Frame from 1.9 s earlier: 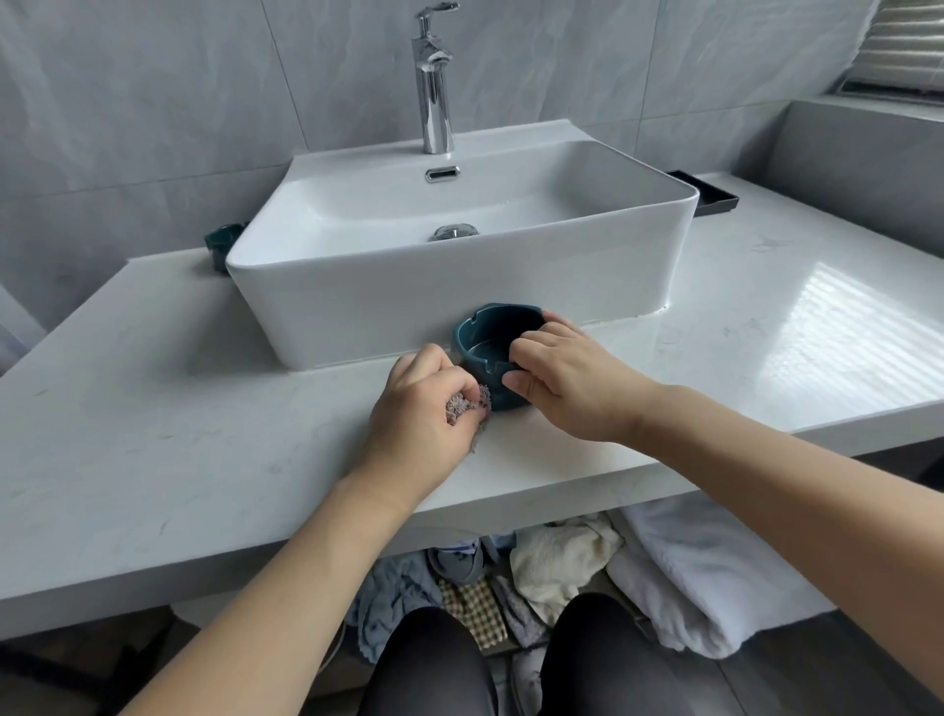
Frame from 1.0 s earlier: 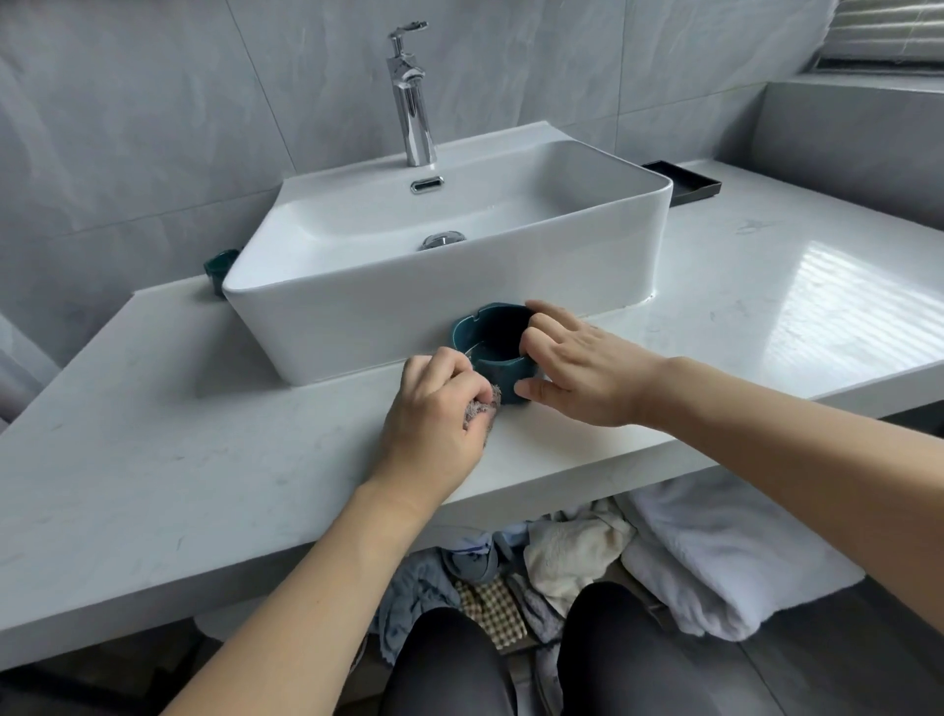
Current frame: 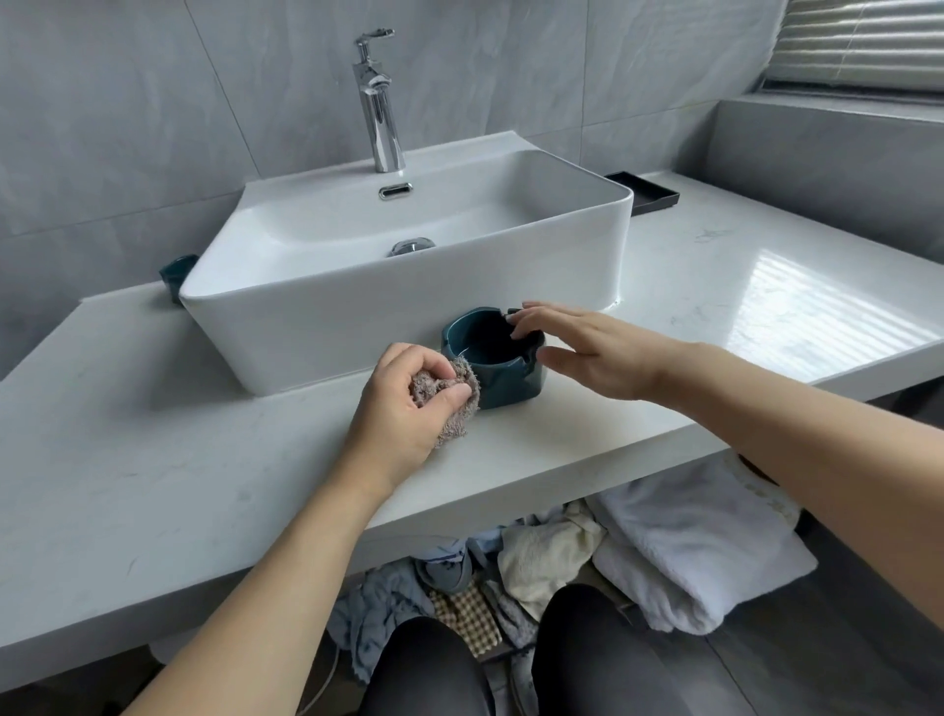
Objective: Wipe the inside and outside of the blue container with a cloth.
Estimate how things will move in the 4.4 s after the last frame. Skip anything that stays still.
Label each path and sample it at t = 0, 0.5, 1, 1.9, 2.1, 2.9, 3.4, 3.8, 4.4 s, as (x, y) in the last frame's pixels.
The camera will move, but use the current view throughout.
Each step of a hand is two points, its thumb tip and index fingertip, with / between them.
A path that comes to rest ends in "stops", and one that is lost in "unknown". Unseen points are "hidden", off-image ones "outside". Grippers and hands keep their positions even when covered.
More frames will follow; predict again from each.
teal hexagonal ceramic container: (494, 356) (492, 349) (488, 345) (525, 346) (529, 338) (517, 350) (509, 363) (505, 376) (510, 371)
gray cloth: (447, 396) (475, 405) (486, 412) (461, 409) (456, 393) (418, 366) (419, 365) (417, 368) (438, 315)
left hand: (461, 389)/(449, 382) (489, 403)/(479, 395) (496, 403)/(496, 400) (502, 387)/(484, 302) (499, 365)/(494, 289) (497, 322)/(472, 355) (493, 336)/(465, 360) (493, 338)/(461, 366) (444, 249)/(435, 279)
right hand: (538, 350)/(519, 338) (538, 350)/(529, 356) (519, 356)/(531, 370) (539, 312)/(553, 341) (538, 301)/(543, 335) (527, 292)/(517, 293) (521, 306)/(508, 320) (519, 316)/(507, 328) (529, 410)/(554, 317)

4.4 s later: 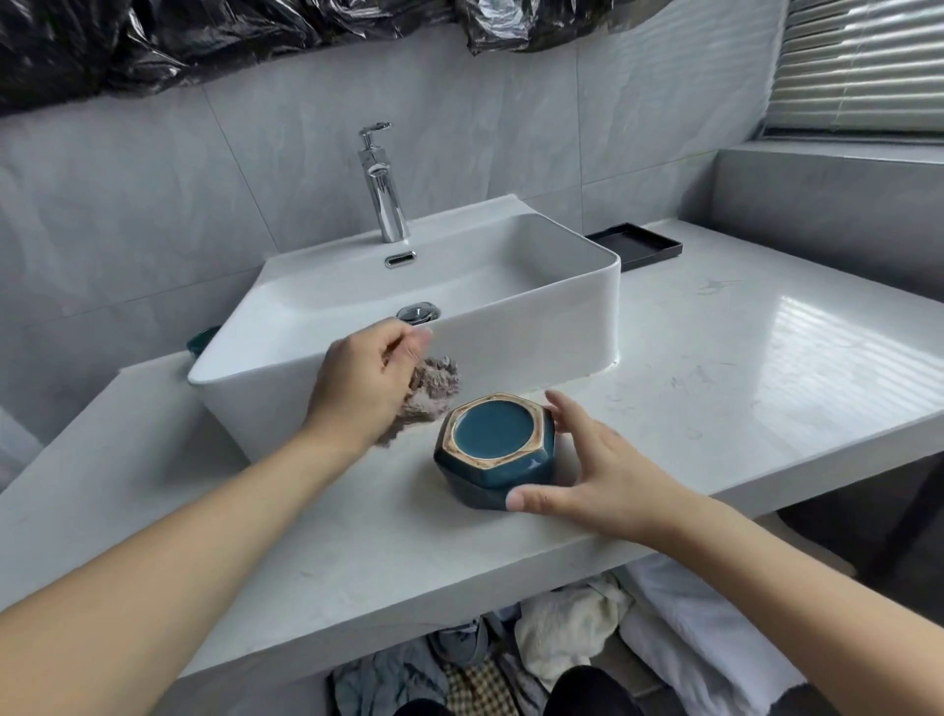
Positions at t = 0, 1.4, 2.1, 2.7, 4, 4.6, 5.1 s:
teal hexagonal ceramic container: (494, 449) (507, 446) (513, 453) (502, 440) (510, 376) (499, 118) (592, 59)
gray cloth: (423, 393) (454, 466) (519, 414) (370, 469) (345, 492) stops
left hand: (426, 330)/(421, 357) (463, 463)/(477, 442) (533, 401)/(530, 398) (421, 420)/(411, 431) (483, 399)/(476, 326) (468, 165)/(478, 116) (557, 76)/(556, 76)
right hand: (508, 495)/(543, 388) (487, 496)/(524, 409) (489, 493)/(529, 401) (489, 487)/(532, 413) (561, 412)/(530, 331) (535, 136)/(528, 102) (635, 77)/(626, 61)

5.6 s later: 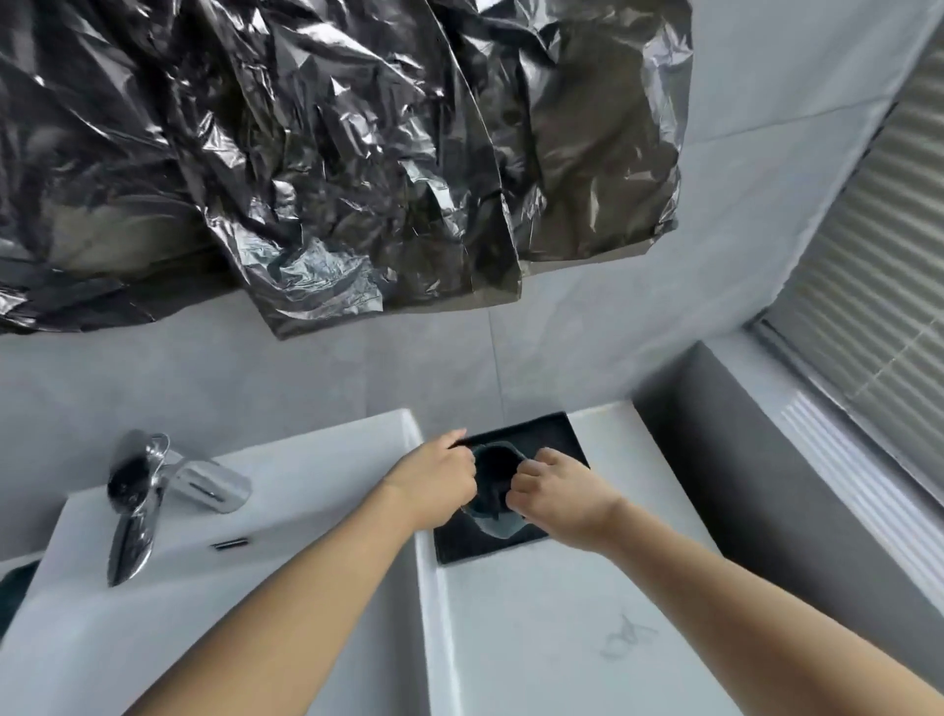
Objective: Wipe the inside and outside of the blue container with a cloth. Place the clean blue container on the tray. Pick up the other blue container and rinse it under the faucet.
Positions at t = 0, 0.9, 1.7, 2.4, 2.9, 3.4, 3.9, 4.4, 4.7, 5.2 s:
teal hexagonal ceramic container: (496, 486) (471, 468) (455, 478) stops
teal hexagonal ceramic container: (13, 593) (13, 593) (13, 593) (13, 593) outside outside (218, 646) (218, 590) (225, 572) (183, 597)
chrome faucet lever: (134, 469) (134, 469) (134, 469) (134, 469) (134, 469) (134, 469) (125, 473) (145, 445) (134, 444) (134, 444)
left hand: (440, 483)/(438, 496) (443, 479)/(449, 473) outside/(77, 690) outside outside outside (83, 531)/(107, 481) (127, 465)/(127, 440) (132, 537)/(155, 506) (128, 584)/(168, 550)
right hand: (553, 517)/(541, 516) (495, 493)/(488, 459) outside/(146, 696) outside outside outside (212, 667)/(247, 634) (215, 614)/(239, 588) (214, 599)/(247, 568) (189, 613)/(221, 594)

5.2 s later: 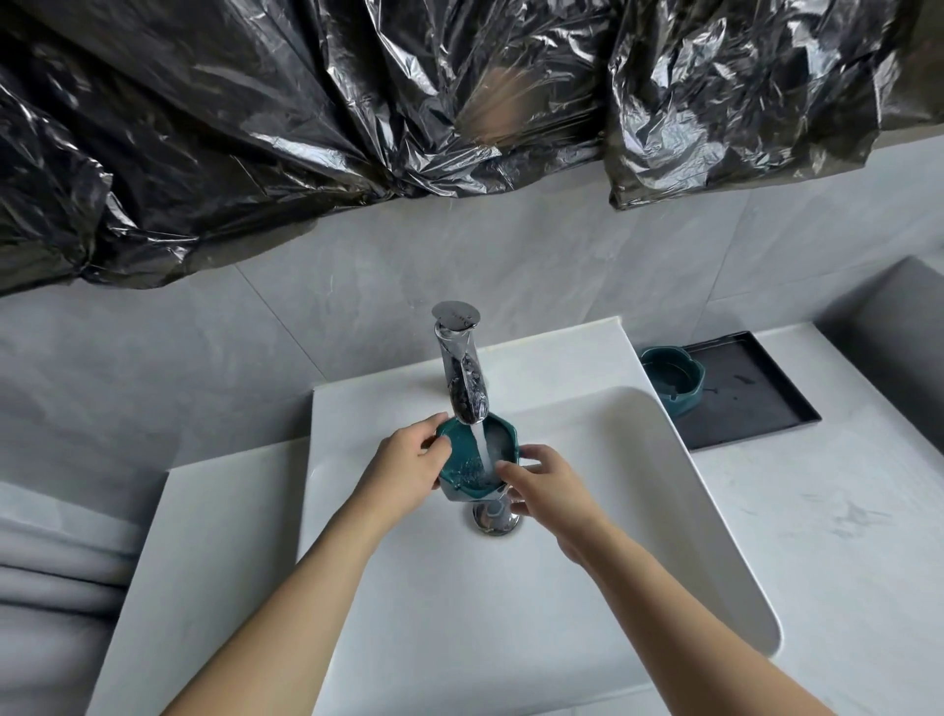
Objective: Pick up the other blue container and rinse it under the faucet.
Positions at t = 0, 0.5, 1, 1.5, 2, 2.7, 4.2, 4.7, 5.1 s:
teal hexagonal ceramic container: (476, 458) (473, 504) (521, 472) (514, 471) (496, 477) (488, 472) (490, 479) (487, 473) (485, 467)
left hand: (445, 439)/(459, 418) (442, 485)/(437, 498) (490, 457)/(483, 480) (487, 462)/(484, 483) (471, 513)/(473, 446) (477, 493)/(479, 448) (482, 495)/(478, 441) stops
right hand: (499, 465)/(508, 457) (513, 516)/(511, 532) (559, 481)/(575, 497) (529, 537)/(526, 493) (503, 508)/(524, 469) (499, 492)/(504, 450) (500, 498)/(507, 459) (496, 491)/(502, 444) (495, 487)/(501, 445)

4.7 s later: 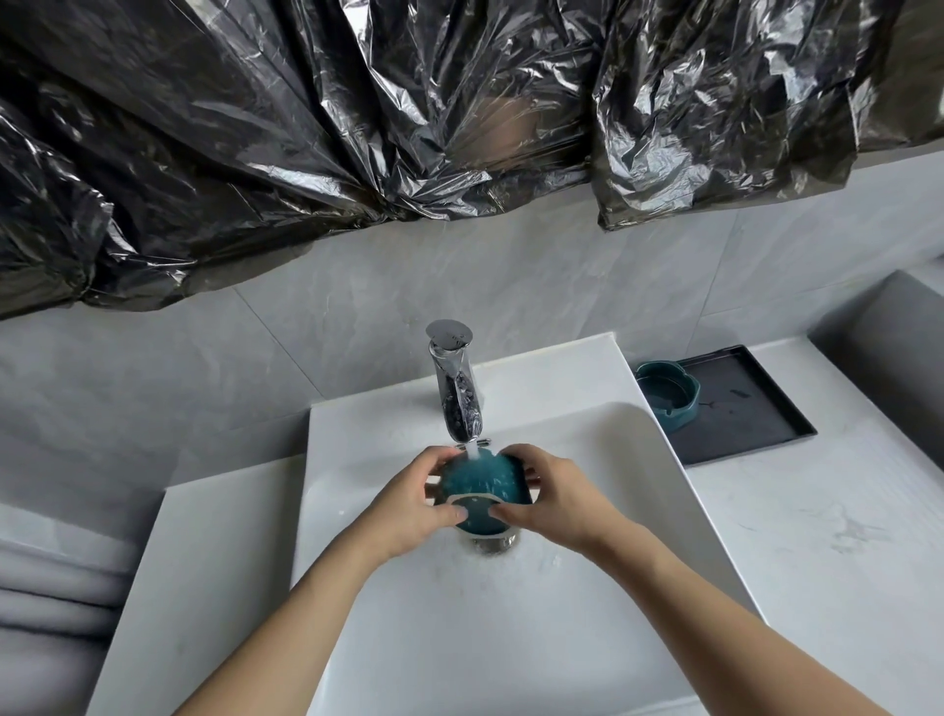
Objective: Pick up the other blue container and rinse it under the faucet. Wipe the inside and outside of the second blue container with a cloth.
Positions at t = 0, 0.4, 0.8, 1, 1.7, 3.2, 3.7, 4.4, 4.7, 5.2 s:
teal hexagonal ceramic container: (482, 492) (480, 485) (479, 492) (473, 487) (481, 488) (510, 550) (520, 657) (525, 659) (539, 644) (509, 666)
chrome faucet lever: (450, 334) (450, 334) (450, 334) (450, 334) (449, 331) (457, 364) stops
left hand: (469, 511)/(467, 457) (473, 507)/(469, 452) (471, 514)/(469, 466) (471, 503)/(467, 466) (433, 387)/(457, 317) (524, 600)/(470, 502) (516, 686)/(515, 597) (476, 680)/(496, 648) outside outside
right hand: (491, 509)/(497, 462) (489, 506)/(496, 463) (494, 499)/(500, 474) (482, 491)/(492, 470) (494, 472)/(515, 489) (519, 554)/(524, 512) (535, 671)/(534, 613) (547, 644)/(545, 652) (556, 645)/(564, 642) (531, 679)/(542, 644)

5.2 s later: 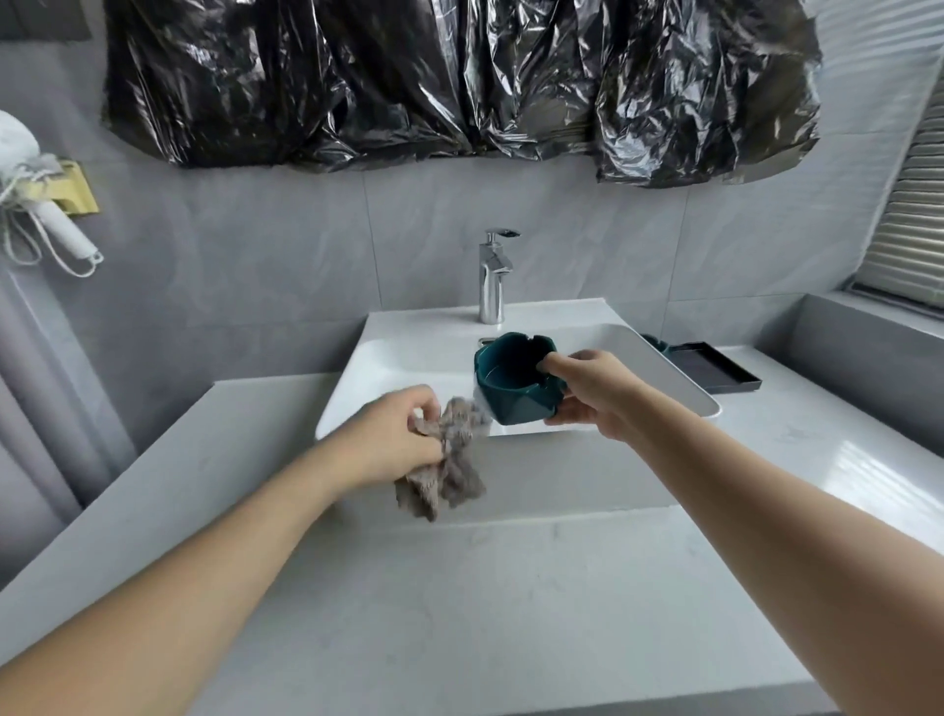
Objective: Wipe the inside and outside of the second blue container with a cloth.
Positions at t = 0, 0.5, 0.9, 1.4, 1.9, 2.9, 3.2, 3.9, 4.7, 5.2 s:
teal hexagonal ceramic container: (519, 378) (537, 367) (526, 360) (541, 367) (555, 356) (560, 360) (559, 364) (539, 354) (549, 356) (547, 355)
gray cloth: (444, 458) (512, 340) (520, 340) (533, 344) (553, 335) (551, 331) (544, 335) (533, 325) (543, 327) (542, 327)
left hand: (437, 450)/(431, 433) (520, 325)/(502, 310) (509, 350)/(514, 333) (524, 345)/(546, 344) (528, 330)/(550, 327) (542, 374)/(548, 362) (556, 381)/(545, 375) (527, 369)/(530, 362) (534, 370)/(540, 363) (541, 364)/(542, 361)
right hand: (537, 367)/(544, 374) (542, 343)/(541, 349) (546, 368)/(545, 319) (550, 352)/(552, 338) (568, 352)/(567, 333) (569, 358)/(570, 336) (565, 352)/(568, 344) (547, 357)/(548, 331) (556, 346)/(559, 330) (556, 354)/(553, 329)

